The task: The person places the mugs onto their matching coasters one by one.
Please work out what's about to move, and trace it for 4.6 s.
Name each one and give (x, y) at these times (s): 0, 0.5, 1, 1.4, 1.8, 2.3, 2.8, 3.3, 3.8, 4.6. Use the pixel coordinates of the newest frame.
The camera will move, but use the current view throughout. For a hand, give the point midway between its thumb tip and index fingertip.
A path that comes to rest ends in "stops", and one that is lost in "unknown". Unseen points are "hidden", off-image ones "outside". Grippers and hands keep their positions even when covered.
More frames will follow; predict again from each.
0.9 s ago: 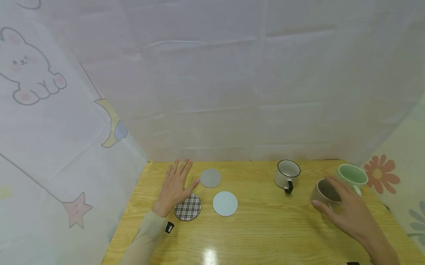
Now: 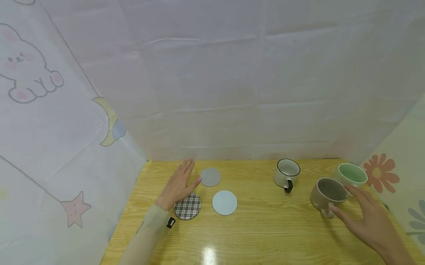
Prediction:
right hand: (344, 197) (347, 201) (349, 202) (350, 208) (347, 211) (342, 213) (338, 213) (335, 213) (332, 213) (329, 213)

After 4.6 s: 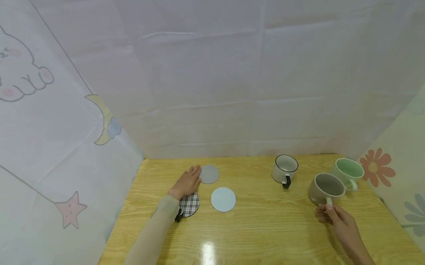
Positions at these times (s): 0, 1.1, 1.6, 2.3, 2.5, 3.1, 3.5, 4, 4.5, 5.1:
taupe ceramic mug: (327, 190) (327, 191) (326, 191) (322, 188) (320, 187) (320, 184) (319, 182) (318, 179) (315, 175) (310, 170)
right hand: (327, 208) (327, 209) (326, 209) (324, 207) (323, 206) (323, 204) (323, 203) (322, 201) (319, 197) (315, 191)

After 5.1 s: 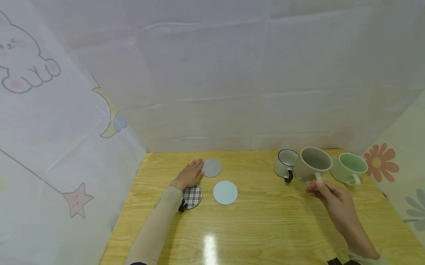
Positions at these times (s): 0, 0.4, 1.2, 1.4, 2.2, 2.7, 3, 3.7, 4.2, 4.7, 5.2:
taupe ceramic mug: (313, 165) (310, 161) (304, 156) (303, 155) (297, 152) (292, 152) (289, 152) (284, 150) (275, 150) (268, 150) (262, 150)
right hand: (318, 186) (315, 182) (310, 175) (309, 174) (304, 171) (298, 171) (294, 171) (286, 170) (278, 170) (270, 171) (264, 171)

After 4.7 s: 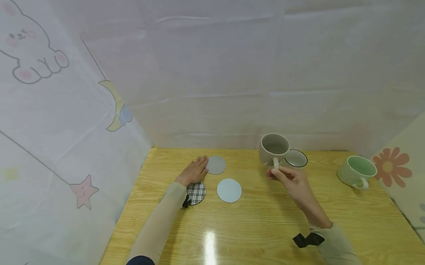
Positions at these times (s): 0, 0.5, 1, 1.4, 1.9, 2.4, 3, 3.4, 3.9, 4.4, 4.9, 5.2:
taupe ceramic mug: (274, 149) (268, 149) (259, 152) (255, 152) (253, 151) (248, 151) (243, 149) (237, 151) (233, 152) (230, 152) (227, 150) (226, 151)
right hand: (276, 171) (269, 171) (261, 173) (256, 173) (254, 171) (249, 170) (243, 168) (238, 170) (234, 171) (231, 169) (227, 169) (226, 169)

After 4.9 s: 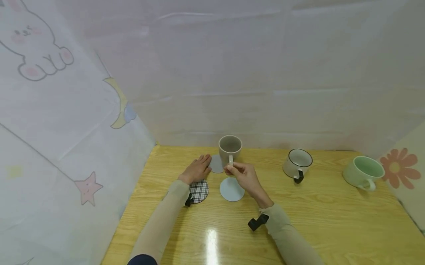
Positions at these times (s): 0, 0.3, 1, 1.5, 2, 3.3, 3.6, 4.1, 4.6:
taupe ceramic mug: (230, 149) (229, 150) (225, 150) (222, 151) (219, 153) stops
right hand: (230, 168) (229, 168) (225, 168) (222, 169) (220, 169) stops

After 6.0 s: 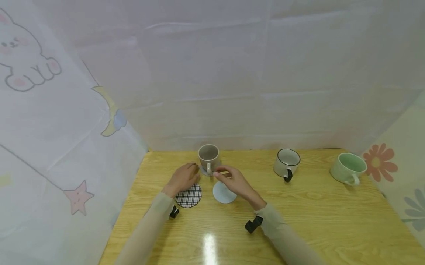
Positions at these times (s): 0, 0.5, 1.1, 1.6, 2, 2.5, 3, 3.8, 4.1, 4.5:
left hand: (202, 170) (198, 171) (192, 175) (190, 182) (188, 186) (187, 190) (187, 192) (187, 196) stops
right hand: (219, 172) (228, 171) (240, 171) (250, 170) (256, 171) (262, 172) (268, 173) (278, 170) (283, 169) (289, 169)

